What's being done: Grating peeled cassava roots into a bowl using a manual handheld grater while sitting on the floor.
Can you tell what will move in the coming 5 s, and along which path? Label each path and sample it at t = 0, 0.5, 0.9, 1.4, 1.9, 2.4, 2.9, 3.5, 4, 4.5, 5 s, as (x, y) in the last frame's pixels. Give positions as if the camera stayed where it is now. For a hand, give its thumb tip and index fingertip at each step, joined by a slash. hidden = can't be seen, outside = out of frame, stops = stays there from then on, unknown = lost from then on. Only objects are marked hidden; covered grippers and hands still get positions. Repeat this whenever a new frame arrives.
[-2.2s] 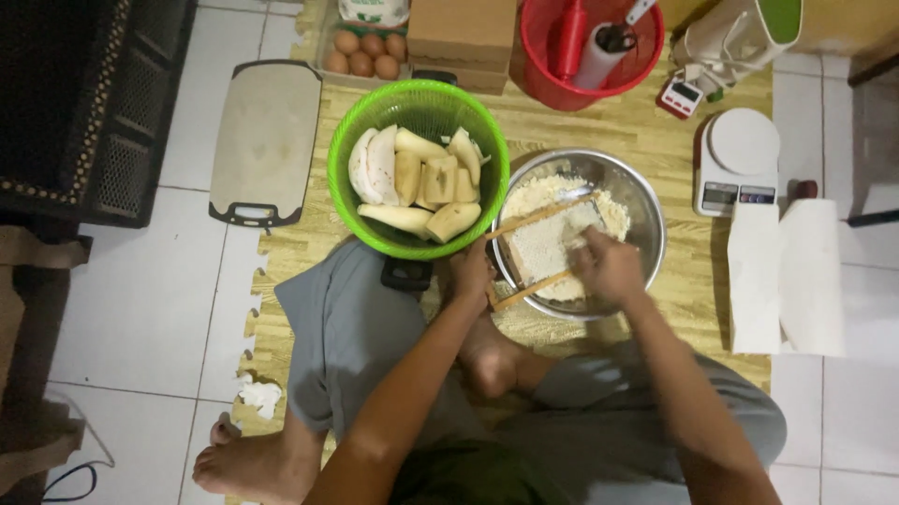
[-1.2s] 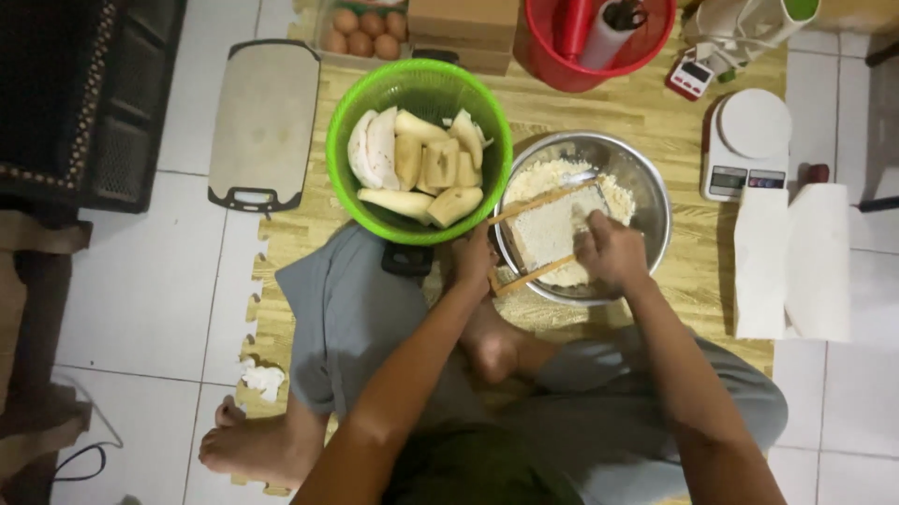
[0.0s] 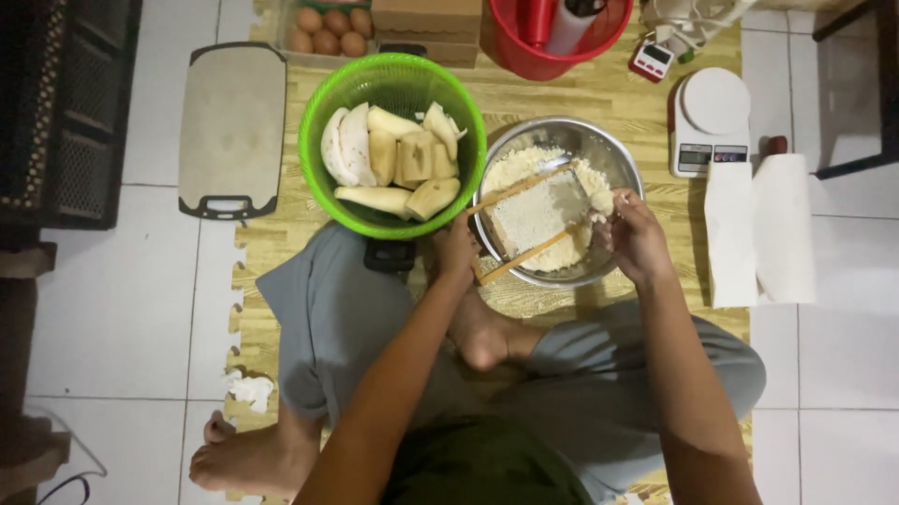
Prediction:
small peeled cassava piece: (603, 202) (602, 211) (599, 219) (593, 217) (591, 219) (577, 220) (563, 223) (542, 227) (541, 225) (566, 212) (544, 216)
right hand: (619, 195)/(613, 195) (588, 237)/(602, 199) (582, 230)/(592, 208) (585, 223)/(588, 210) (588, 224)/(594, 206) (587, 227)/(583, 213) (578, 226)/(576, 216) (548, 241)/(550, 222) (547, 234)/(546, 223) (566, 215)/(573, 209) (543, 227)/(549, 218)

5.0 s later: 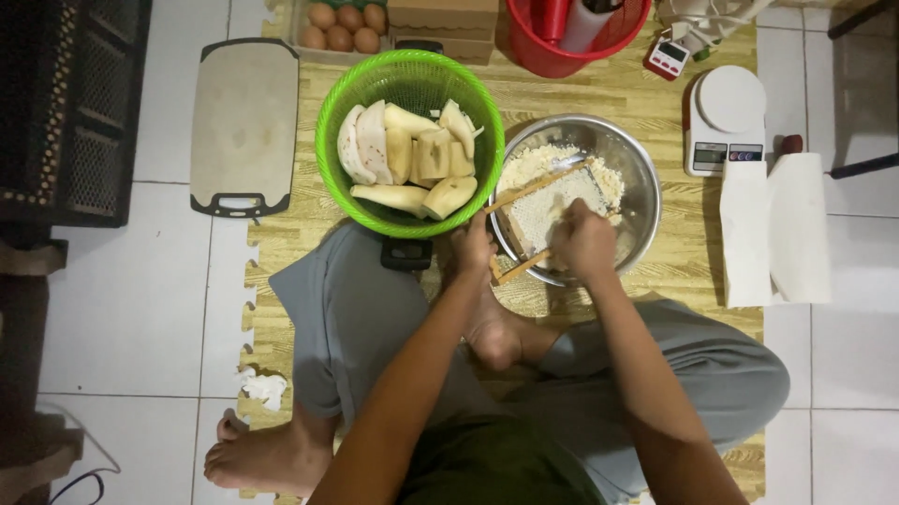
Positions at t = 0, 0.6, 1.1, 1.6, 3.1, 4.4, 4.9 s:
small peeled cassava piece: (563, 217) (543, 227) (592, 219) (555, 222) (568, 221) (615, 190) (615, 209)
right hand: (562, 228)/(568, 220) (546, 240)/(548, 226) (597, 222)/(601, 216) (557, 235)/(564, 231) (568, 229)/(575, 223) (614, 204)/(615, 184) (628, 226)/(617, 208)

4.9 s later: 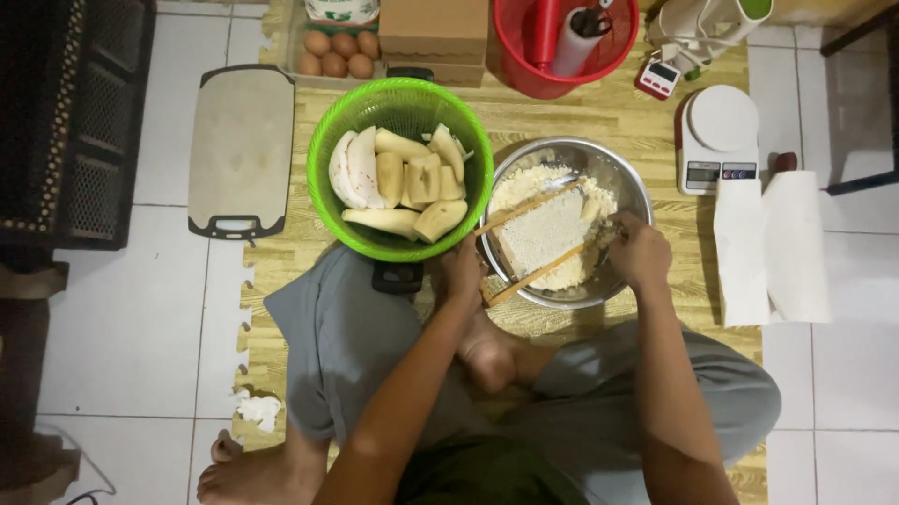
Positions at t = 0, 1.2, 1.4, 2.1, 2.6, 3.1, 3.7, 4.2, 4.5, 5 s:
small peeled cassava piece: (607, 224) (575, 224) (557, 243) (549, 250) (548, 251) (547, 244) (560, 236) (586, 236) (580, 241) (556, 248)
right hand: (620, 241)/(609, 223) (575, 235)/(579, 219) (563, 254)/(559, 235) (557, 263)/(555, 246) (548, 261)/(546, 245) (546, 254)/(553, 252) (562, 250)/(565, 230) (598, 240)/(589, 217) (584, 244)/(591, 213) (556, 256)/(554, 242)

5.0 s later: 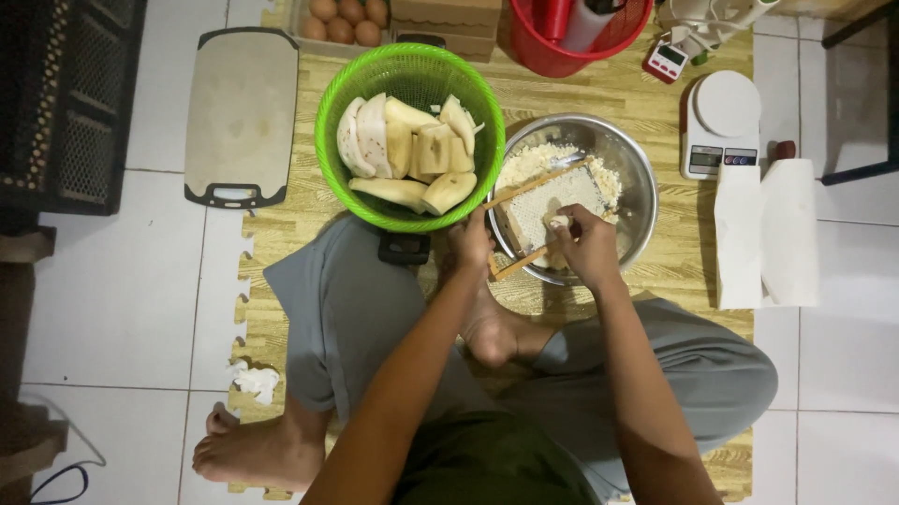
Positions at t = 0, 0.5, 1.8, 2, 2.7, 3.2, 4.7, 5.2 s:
small peeled cassava piece: (559, 222) (572, 213) (555, 220) (577, 208) (576, 207) (595, 215) (574, 205) (582, 221)
right hand: (559, 229)/(558, 215) (580, 220)/(581, 212) (558, 224)/(558, 214) (582, 215)/(584, 207) (571, 215)/(584, 208) (601, 206)/(593, 198) (578, 220)/(584, 214) (587, 229)/(591, 224)

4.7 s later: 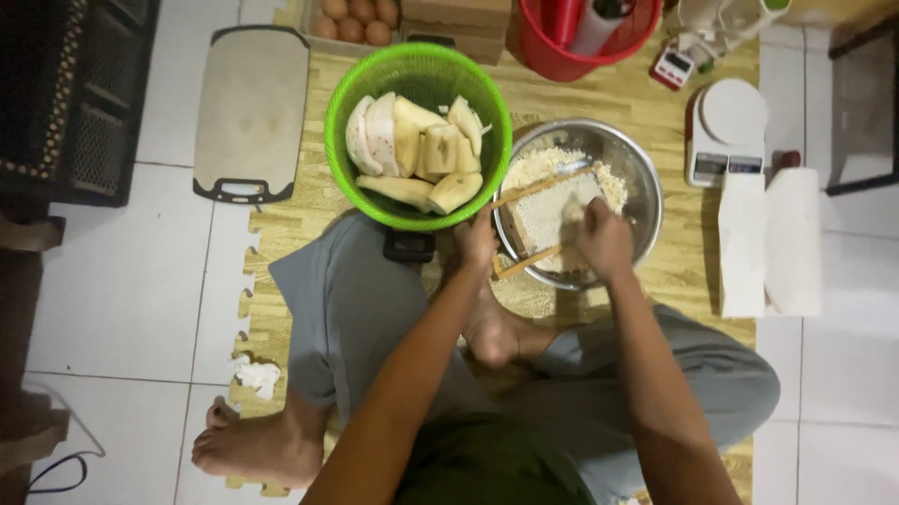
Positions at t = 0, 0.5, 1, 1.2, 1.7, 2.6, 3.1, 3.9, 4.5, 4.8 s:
small peeled cassava piece: (579, 210) (587, 227) (593, 226) (551, 234) (589, 232) (605, 228) (598, 229) (608, 228) (571, 229) (565, 225)
right hand: (583, 225)/(589, 219) (592, 235)/(596, 229) (595, 238)/(604, 231) (557, 245)/(562, 242) (588, 242)/(600, 240) (620, 228)/(613, 216) (602, 236)/(602, 216) (602, 225)/(606, 223) (568, 239)/(581, 231) (569, 240)/(572, 228)

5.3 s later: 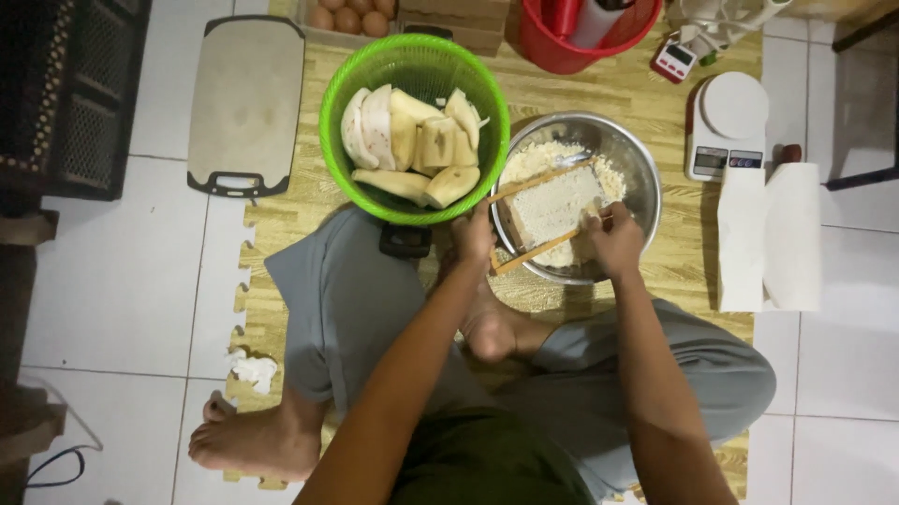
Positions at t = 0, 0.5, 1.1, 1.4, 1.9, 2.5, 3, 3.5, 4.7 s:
small peeled cassava piece: (596, 215) (563, 210) (556, 215) (582, 207) (619, 219) (609, 220) (567, 219) (559, 219) (547, 229)
right hand: (591, 221)/(601, 218) (562, 224)/(571, 216) (554, 227)/(563, 223) (582, 212)/(591, 208) (638, 214)/(615, 218) (624, 221)/(621, 203) (568, 225)/(579, 217) (568, 232)/(568, 217) (553, 246)/(554, 240)

